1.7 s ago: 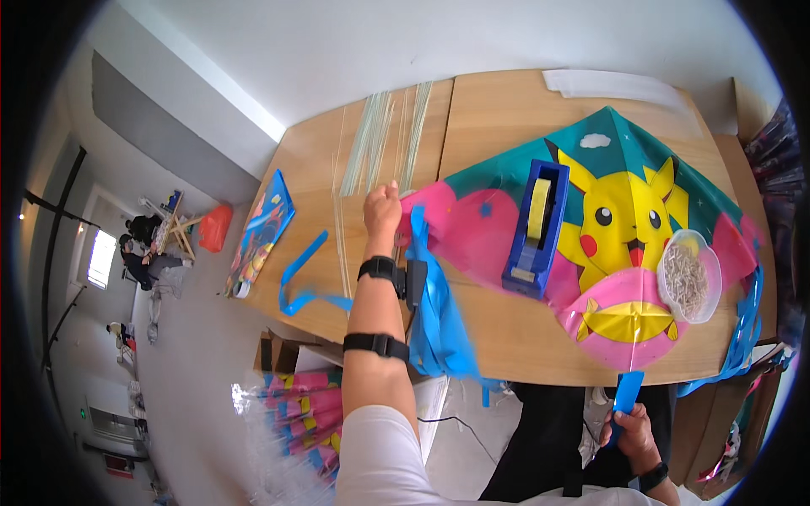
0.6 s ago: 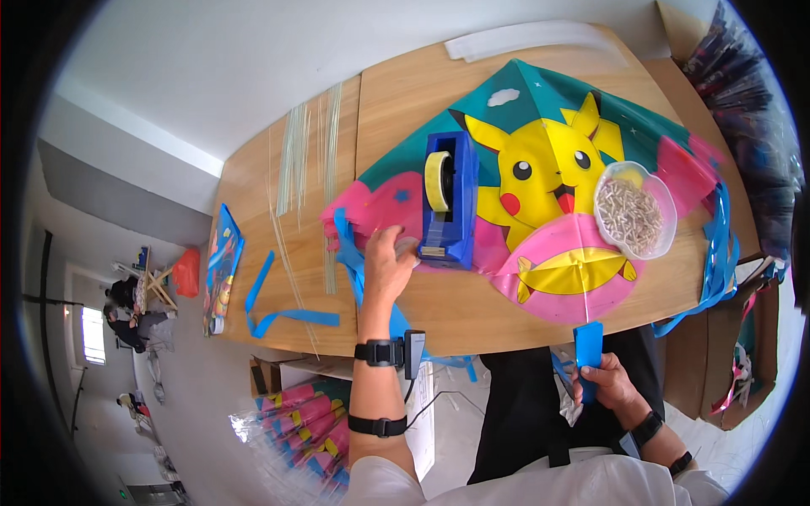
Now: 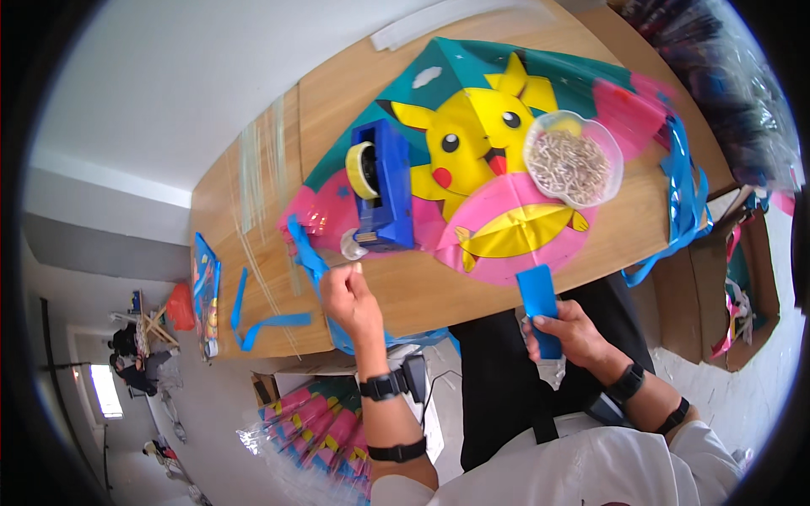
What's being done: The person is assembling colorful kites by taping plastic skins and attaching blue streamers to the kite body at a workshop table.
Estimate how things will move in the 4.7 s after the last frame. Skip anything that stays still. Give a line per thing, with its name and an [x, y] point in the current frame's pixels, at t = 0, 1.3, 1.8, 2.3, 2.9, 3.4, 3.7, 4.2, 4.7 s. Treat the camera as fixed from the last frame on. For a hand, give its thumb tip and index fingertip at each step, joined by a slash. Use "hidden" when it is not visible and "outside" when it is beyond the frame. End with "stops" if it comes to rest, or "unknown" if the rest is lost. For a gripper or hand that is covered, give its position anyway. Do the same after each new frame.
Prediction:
bundle of blue streamers: [539, 304] [556, 310] [562, 288] [561, 285] [559, 303] [513, 330] stops
single blue streamer: hidden [511, 317] [523, 298] [523, 283] [521, 280] [517, 276] [521, 283] stops
left hand: [359, 270]/[354, 273] [508, 323]/[503, 332] [468, 322]/[448, 303] [538, 326]/[526, 291] [533, 326]/[525, 292] [520, 325]/[524, 292] [384, 280]/[376, 262] [356, 222]/[355, 224] [346, 242]/[345, 243]
right hand: [536, 320]/[528, 328] [531, 337]/[535, 326] [537, 306]/[542, 309] [538, 305]/[542, 308] [540, 315]/[547, 297] [535, 334]/[534, 285] stops

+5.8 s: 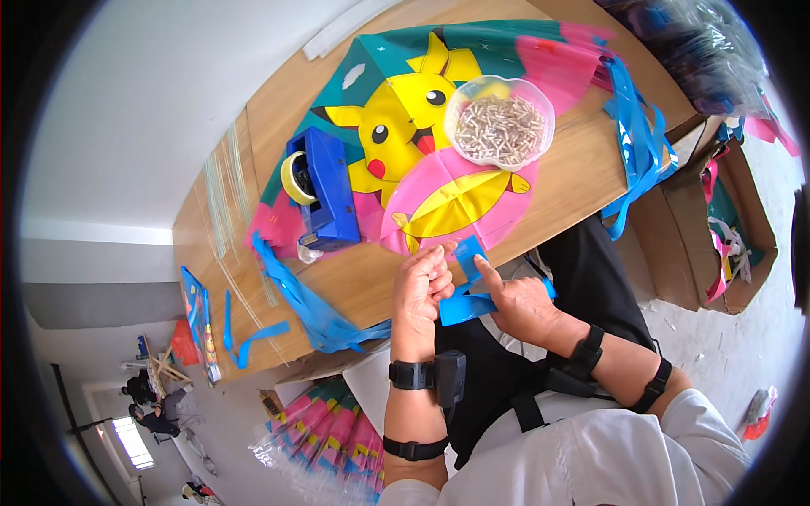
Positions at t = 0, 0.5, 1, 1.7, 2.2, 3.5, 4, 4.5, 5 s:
bundle of blue streamers: [466, 307] [466, 309] [467, 302] [493, 257] [504, 260] [536, 267] [544, 272] [547, 271] [536, 279]
left hand: [437, 245]/[452, 245] [447, 244]/[458, 244] [443, 245]/[448, 236] [441, 257]/[449, 265] [481, 265]/[482, 273] [494, 267]/[492, 272] [398, 267]/[402, 271] [312, 248]/[310, 251] [461, 272]/[462, 288]
right hand: [501, 308]/[485, 255] [499, 308]/[482, 255] [499, 304]/[475, 249] [502, 258]/[497, 284] [510, 255]/[490, 275] [510, 293]/[509, 263] [515, 282]/[523, 277] [514, 284]/[521, 279] [509, 287]/[514, 286]

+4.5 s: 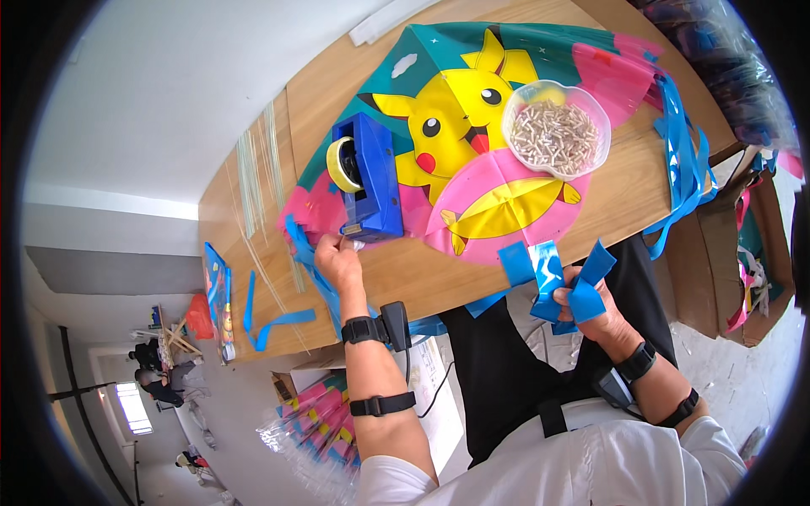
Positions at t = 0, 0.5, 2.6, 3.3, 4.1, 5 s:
bundle of blue streamers: [589, 285] [577, 292] [583, 266] [585, 267] [580, 261] [584, 259]
single blue streamer: [547, 271] [539, 273] [545, 247] [547, 257] [545, 249] [545, 249]
left hand: [347, 237]/[344, 240] [505, 278]/[503, 293] [556, 298]/[550, 259] [535, 294]/[520, 263] [546, 302]/[543, 261] [546, 301]/[546, 260]
right hand: [556, 294]/[562, 290] [551, 297]/[555, 297] [568, 276]/[563, 276] [570, 276]/[564, 275] [561, 268]/[561, 273] [564, 271]/[569, 272]

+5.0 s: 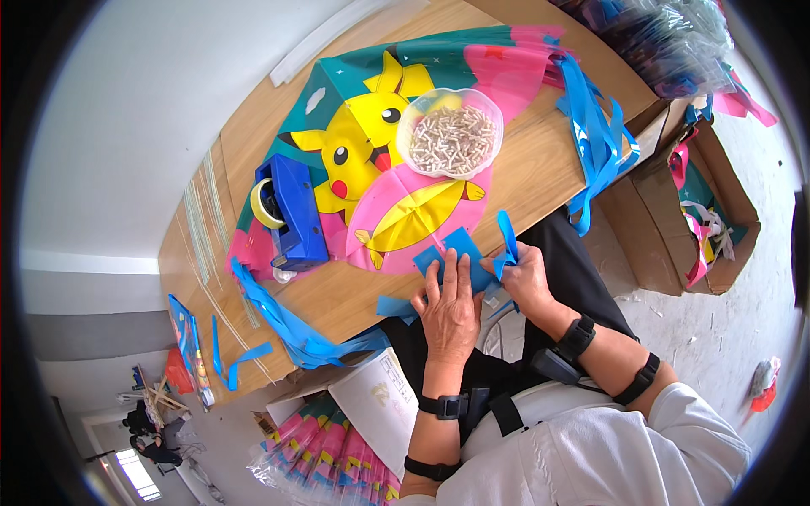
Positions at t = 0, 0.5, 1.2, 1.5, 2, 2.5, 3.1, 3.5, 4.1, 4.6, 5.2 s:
bundle of blue streamers: [506, 250] [458, 307] stops
left hand: [476, 297]/[465, 259] [471, 291]/[462, 258] [467, 291]/[458, 257] [468, 291]/[460, 256] [466, 290]/[461, 254] [468, 288]/[447, 255] [378, 292]/[366, 270] [265, 268]/[267, 266] [276, 249]/[275, 251] [271, 258]/[270, 261] [290, 273]/[291, 275]
right hand: [488, 265]/[493, 265] [484, 297]/[473, 273] [484, 298]/[483, 281] [489, 299]/[485, 284] stops

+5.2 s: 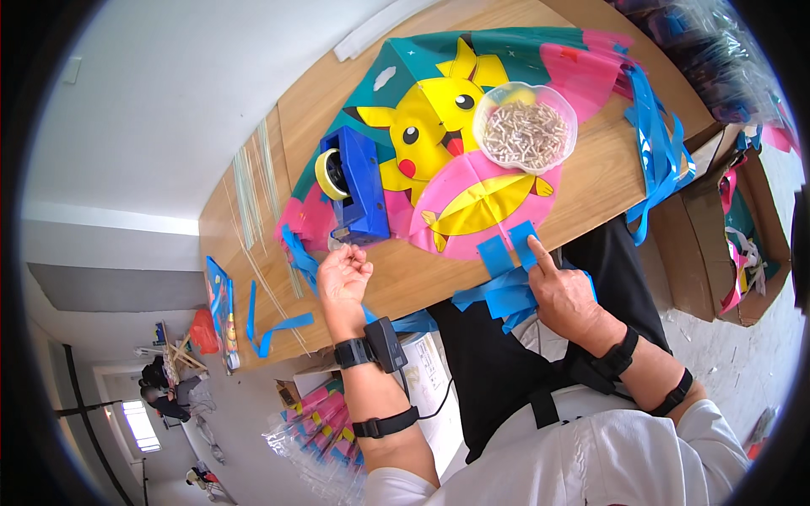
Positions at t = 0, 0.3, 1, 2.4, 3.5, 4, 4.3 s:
piece of clear tape: [344, 245] [387, 242] [511, 226] stops
left hand: [346, 246]/[346, 248] [387, 248]/[384, 249] [505, 228]/[506, 228] [509, 227]/[506, 227] [508, 226]/[506, 225] [503, 227]/[506, 226] [502, 227]/[507, 226]

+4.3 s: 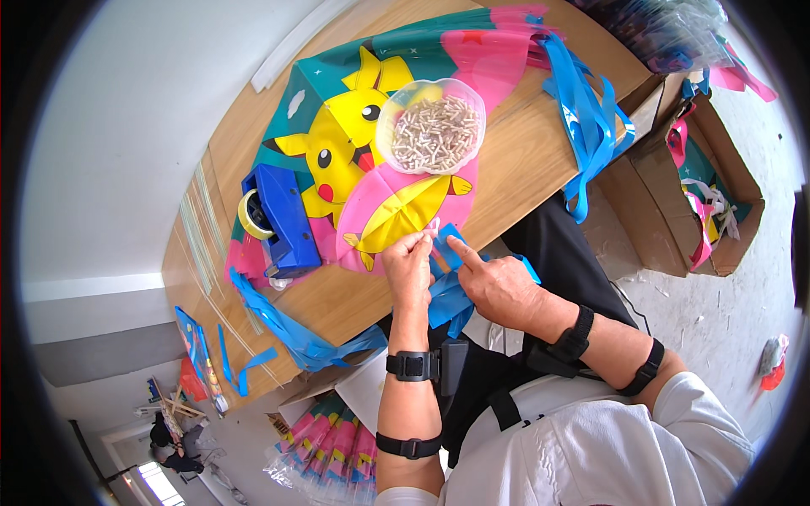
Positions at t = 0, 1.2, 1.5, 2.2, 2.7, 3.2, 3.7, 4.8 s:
left hand: [428, 233]/[434, 230] [428, 233]/[433, 231] [427, 234]/[432, 231] [434, 239]/[438, 226] [413, 261]/[417, 226] [354, 260]/[353, 252] [267, 261]/[269, 259] [269, 275]/[265, 287]

